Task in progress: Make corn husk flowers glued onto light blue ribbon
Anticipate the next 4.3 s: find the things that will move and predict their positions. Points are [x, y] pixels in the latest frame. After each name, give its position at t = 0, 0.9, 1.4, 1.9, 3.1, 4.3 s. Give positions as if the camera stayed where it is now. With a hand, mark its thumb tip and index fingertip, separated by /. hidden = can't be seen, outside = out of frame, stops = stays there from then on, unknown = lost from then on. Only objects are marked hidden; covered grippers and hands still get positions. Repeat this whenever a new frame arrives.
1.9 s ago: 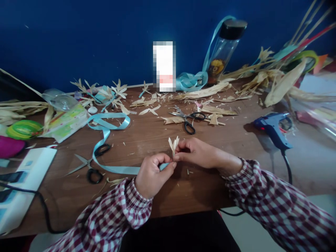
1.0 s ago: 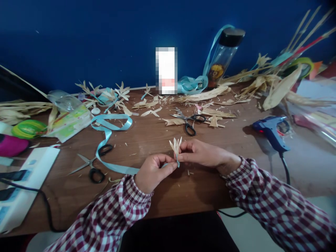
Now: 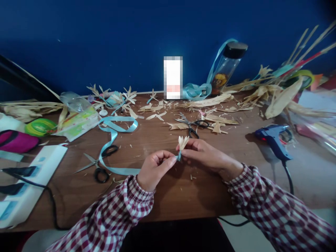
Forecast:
long light blue ribbon: [107, 146] [99, 148] [95, 148] [99, 146] [113, 142] [106, 144]
blue hot glue gun: [274, 139] [274, 139] [274, 139] [274, 139] [274, 139] [278, 148]
left hand: [176, 158]/[176, 160] [173, 160]/[176, 157] [169, 155]/[172, 160] [173, 169]/[176, 171] [176, 164]/[176, 161] [184, 163]/[189, 160]
right hand: [181, 152]/[177, 151] [179, 158]/[177, 148] [187, 152]/[188, 142] [206, 154]/[202, 153] [289, 160]/[284, 149] [295, 159]/[280, 166]

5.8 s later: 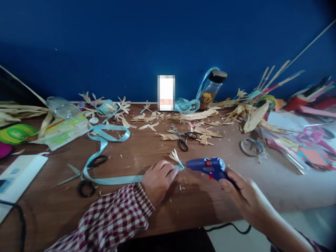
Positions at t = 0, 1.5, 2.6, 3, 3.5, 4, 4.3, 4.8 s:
blue hot glue gun: [211, 169] [252, 153] [203, 174] [208, 175] [214, 176] [205, 177] [208, 178] [207, 175]
right hand: [220, 179]/[215, 178] [257, 165]/[257, 155] [215, 183]/[207, 183] [220, 186]/[210, 179] [227, 186]/[216, 181] [217, 188]/[207, 179] [220, 189]/[210, 183] [219, 187]/[208, 179]

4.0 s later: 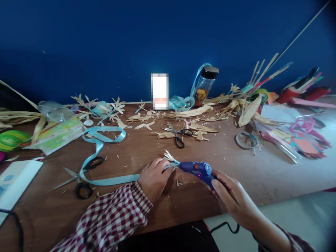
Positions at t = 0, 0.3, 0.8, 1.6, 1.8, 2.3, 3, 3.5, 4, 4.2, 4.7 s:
small corn husk flower: [169, 156] [169, 156] [169, 156] [169, 156] [169, 156] [169, 156] [171, 150] stops
blue hot glue gun: [200, 172] [204, 172] [203, 170] [249, 141] [247, 141] [248, 144] stops
left hand: [172, 172]/[174, 168] [171, 172]/[175, 167] [172, 172]/[174, 168] [168, 170]/[174, 166] [168, 169]/[174, 167] [168, 171]/[173, 167] [169, 165]/[170, 169] [170, 167]/[172, 169] [168, 168]/[173, 169] [167, 167]/[171, 171] [168, 165]/[168, 171]
right hand: [212, 181]/[202, 173] [215, 182]/[205, 177] [214, 180]/[204, 173] [252, 148]/[256, 142] [249, 150]/[255, 146] [181, 155]/[180, 155] [173, 152]/[174, 150] [172, 155]/[173, 151] [170, 154]/[170, 148] [170, 154]/[170, 148] [169, 154]/[171, 152]

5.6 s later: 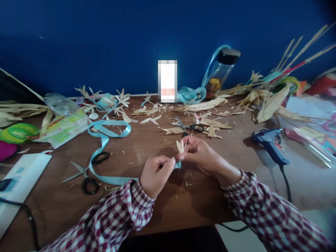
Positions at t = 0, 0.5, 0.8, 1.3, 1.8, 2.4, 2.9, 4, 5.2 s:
small corn husk flower: [181, 148] [178, 154] [179, 154] [177, 156] [175, 154] [175, 153] [177, 152] [173, 152] [173, 150]
left hand: [174, 159]/[172, 175] [177, 173]/[178, 175] [175, 175]/[179, 176] [176, 176]/[175, 180] [178, 173]/[178, 176] [178, 170]/[178, 174] [177, 167]/[176, 174] [176, 172]/[177, 175] [175, 168]/[176, 172]
right hand: [179, 158]/[181, 147] [179, 165]/[179, 154] [179, 165]/[179, 154] [179, 165]/[178, 156] [175, 164]/[179, 154] [174, 164]/[178, 151] [174, 162]/[180, 151] [178, 160]/[178, 160] [175, 159]/[177, 158]

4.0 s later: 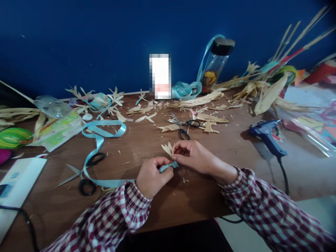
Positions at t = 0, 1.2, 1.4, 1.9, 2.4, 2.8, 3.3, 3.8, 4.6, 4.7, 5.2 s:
small corn husk flower: [169, 150] [169, 147] [168, 143] [165, 148] [164, 144] [168, 142] [167, 144] [163, 145] stops
long light blue ribbon: [93, 153] [92, 153] [91, 153] [91, 153] [89, 154] [88, 154] [88, 154] [87, 154] [85, 155] stops
left hand: [172, 169]/[173, 172] [171, 166]/[173, 170] [170, 161]/[173, 166] [171, 158]/[171, 161] [167, 156]/[167, 157] [170, 158]/[169, 159] [169, 159]/[168, 161] [167, 159]/[167, 160] [168, 153]/[170, 159] [168, 153]/[171, 159] [170, 154]/[172, 161]
right hand: [173, 157]/[174, 157] [171, 157]/[173, 155] [172, 151]/[172, 149] [170, 154]/[173, 154] [170, 155]/[171, 151] [170, 155]/[172, 151] [170, 157]/[172, 153] stops

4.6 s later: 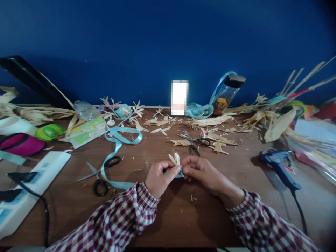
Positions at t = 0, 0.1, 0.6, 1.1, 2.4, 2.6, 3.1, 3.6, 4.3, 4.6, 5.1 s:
small corn husk flower: [176, 160] [176, 160] [177, 160] [176, 159] [173, 155] [172, 156] stops
left hand: [181, 167]/[181, 172] [182, 167]/[183, 172] [183, 167]/[184, 175] [181, 165]/[182, 172] [176, 162]/[177, 168] [174, 162]/[176, 165] [170, 157]/[170, 155] [183, 171]/[185, 167] [177, 168]/[180, 172] [174, 169]/[177, 176] [177, 167]/[181, 168]
right hand: [182, 170]/[182, 167] [182, 171]/[182, 168] [183, 174]/[183, 168] [184, 173]/[182, 168] [191, 156]/[188, 155] [190, 157]/[187, 157] [187, 161]/[186, 163] [183, 165]/[186, 172] [183, 167]/[185, 172] [184, 165]/[182, 167] [183, 165]/[186, 168]

